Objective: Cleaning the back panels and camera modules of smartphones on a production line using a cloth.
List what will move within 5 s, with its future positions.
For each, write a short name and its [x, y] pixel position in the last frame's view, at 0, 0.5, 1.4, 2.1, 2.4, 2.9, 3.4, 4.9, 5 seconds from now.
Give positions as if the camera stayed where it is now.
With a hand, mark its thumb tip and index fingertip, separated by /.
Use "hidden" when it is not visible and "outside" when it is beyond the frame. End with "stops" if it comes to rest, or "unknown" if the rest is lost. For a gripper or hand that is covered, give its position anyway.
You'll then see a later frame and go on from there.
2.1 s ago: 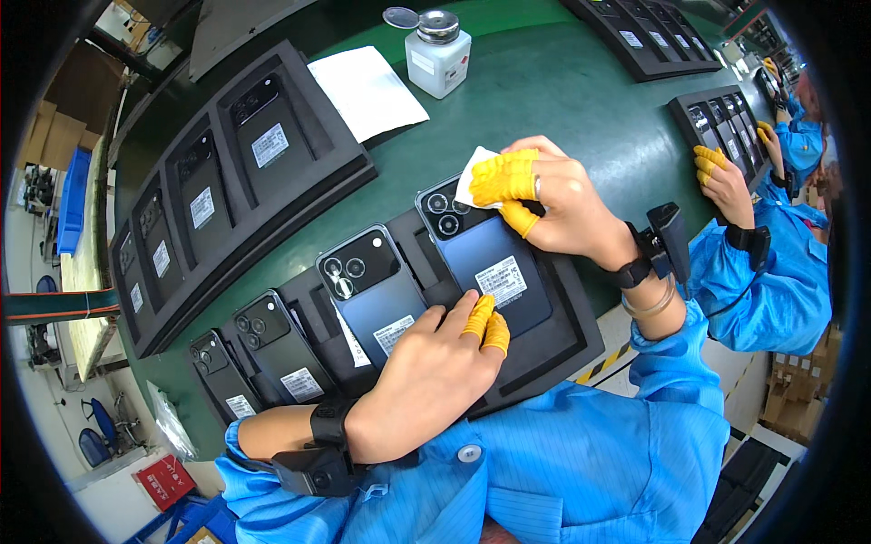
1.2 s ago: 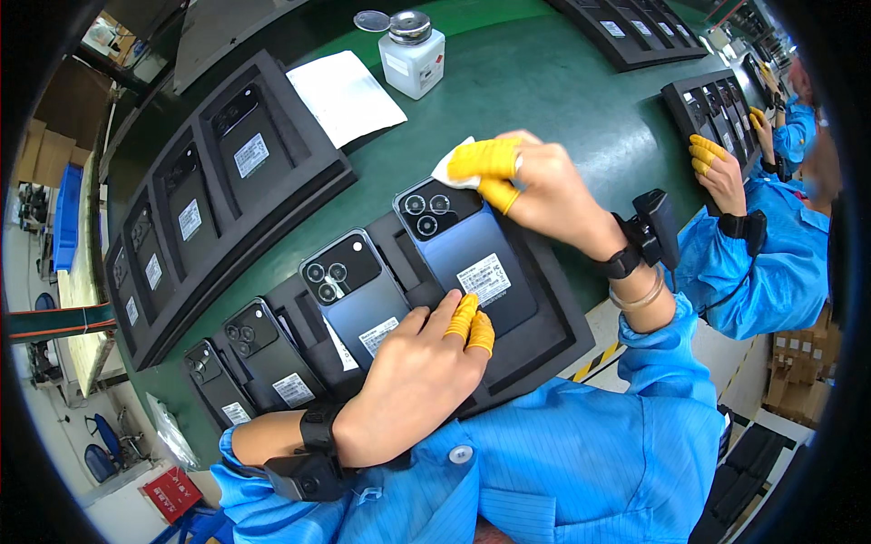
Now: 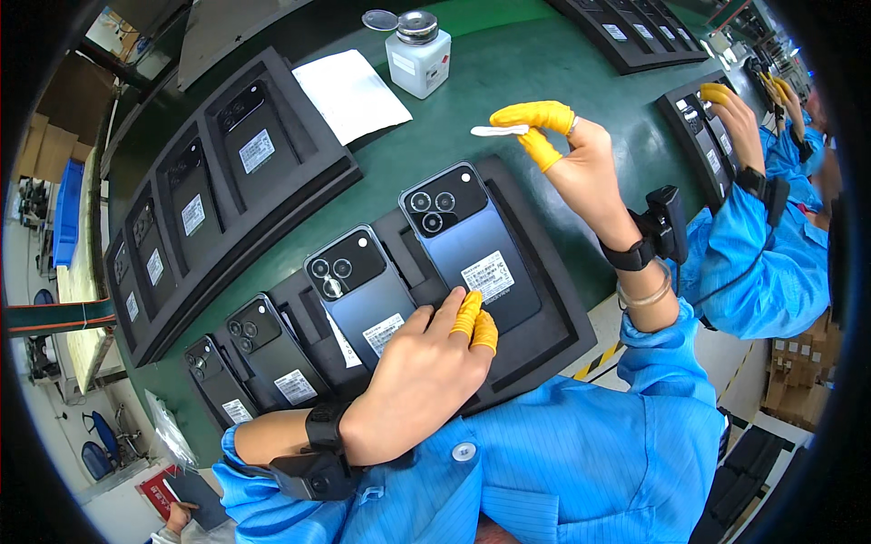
white cleaning cloth: [499, 131] [426, 181] [427, 216] [407, 202] [414, 216] [453, 211] [426, 216] [410, 217] [420, 207]
right hand: [518, 134]/[499, 117] [450, 194]/[437, 181] [448, 233]/[435, 230] [428, 225]/[413, 220] [440, 236]/[426, 233] [480, 222]/[468, 226] [457, 259]/[439, 248] [439, 275]/[439, 268] [445, 271]/[442, 262]

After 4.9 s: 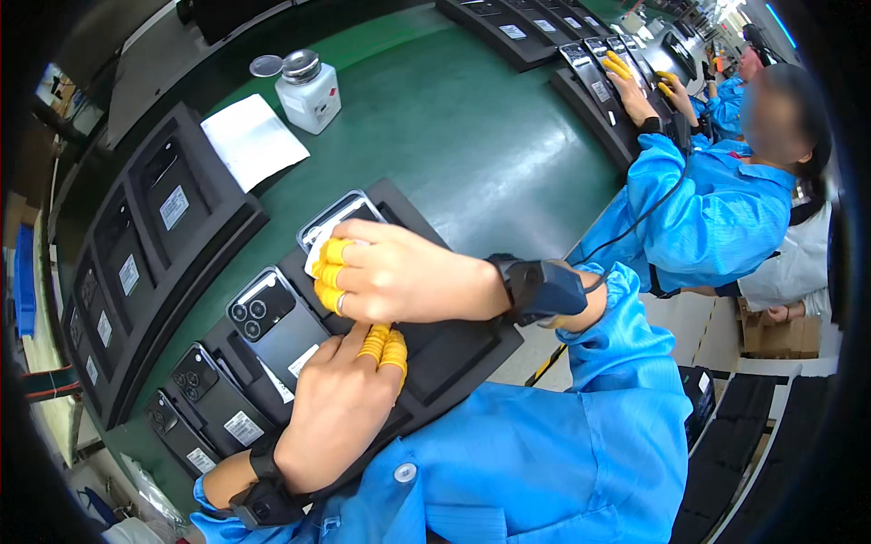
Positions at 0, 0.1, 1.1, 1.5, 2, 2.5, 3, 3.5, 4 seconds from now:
white cleaning cloth: [317, 252] [324, 241] [380, 194] [338, 210] [355, 251] [390, 205] [395, 240] [391, 248] [349, 216]
left hand: [389, 380]/[383, 367] [390, 374]/[386, 355] [390, 376]/[389, 347] [400, 371]/[398, 342] [399, 371]/[396, 342] [400, 373]/[392, 348] [392, 374]/[392, 349] [393, 378]/[393, 353] [401, 375]/[389, 357]
right hand: [353, 303]/[352, 296] [357, 298]/[353, 290] [405, 201]/[383, 200] [368, 233]/[345, 233] [390, 285]/[362, 280] [417, 211]/[403, 212] [417, 240]/[405, 246] [410, 248]/[395, 251] [372, 225]/[352, 224]

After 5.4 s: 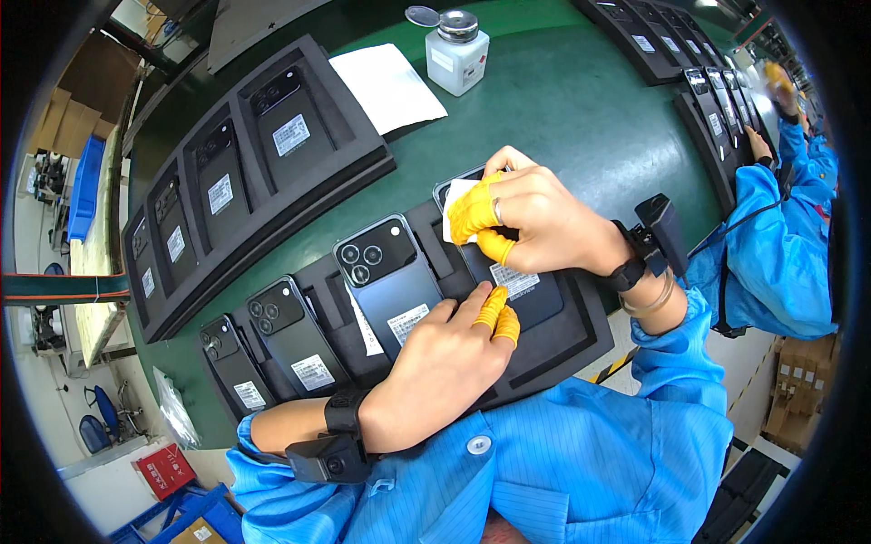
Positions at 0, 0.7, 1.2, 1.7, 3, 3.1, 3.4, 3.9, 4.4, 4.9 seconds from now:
white cleaning cloth: [457, 208] [463, 188] [462, 208] [469, 206] [448, 174] [473, 171] [529, 161] [515, 204] [494, 184] [503, 198]
left hand: [489, 351]/[494, 322] [489, 353]/[497, 324] [490, 353]/[494, 323] [493, 348]/[491, 325] [493, 350]/[487, 329] [492, 351]/[487, 330] [488, 351]/[486, 331] [492, 350]/[480, 335] unknown
right hand: [477, 237]/[468, 235] [484, 201]/[470, 195] [477, 229]/[462, 220] [486, 216]/[470, 213] [480, 191]/[462, 189] [494, 188]/[479, 182] [539, 165]/[525, 159] [532, 218]/[518, 217] [512, 211]/[495, 205] [526, 223]/[510, 222]

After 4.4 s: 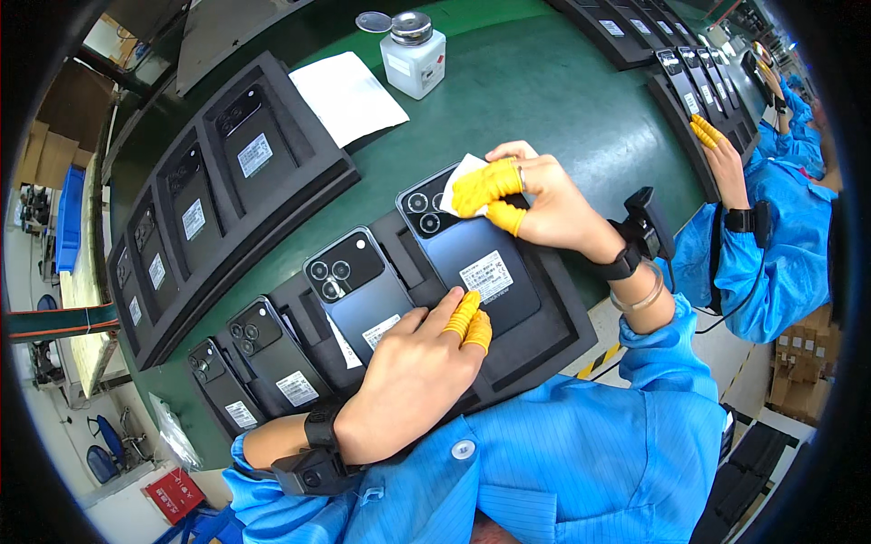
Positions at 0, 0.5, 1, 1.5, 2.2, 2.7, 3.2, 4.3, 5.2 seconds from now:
white cleaning cloth: [461, 185] [472, 198] [490, 184] [373, 251] [363, 297] [400, 310] [355, 260] [354, 256] [350, 252]
right hand: [482, 210]/[464, 206] [498, 221]/[480, 223] [499, 177]/[479, 151] [379, 213]/[352, 195] [377, 275]/[361, 274] [373, 289]/[358, 264] [384, 251]/[371, 245] [360, 294]/[354, 241] [387, 254]/[369, 238]

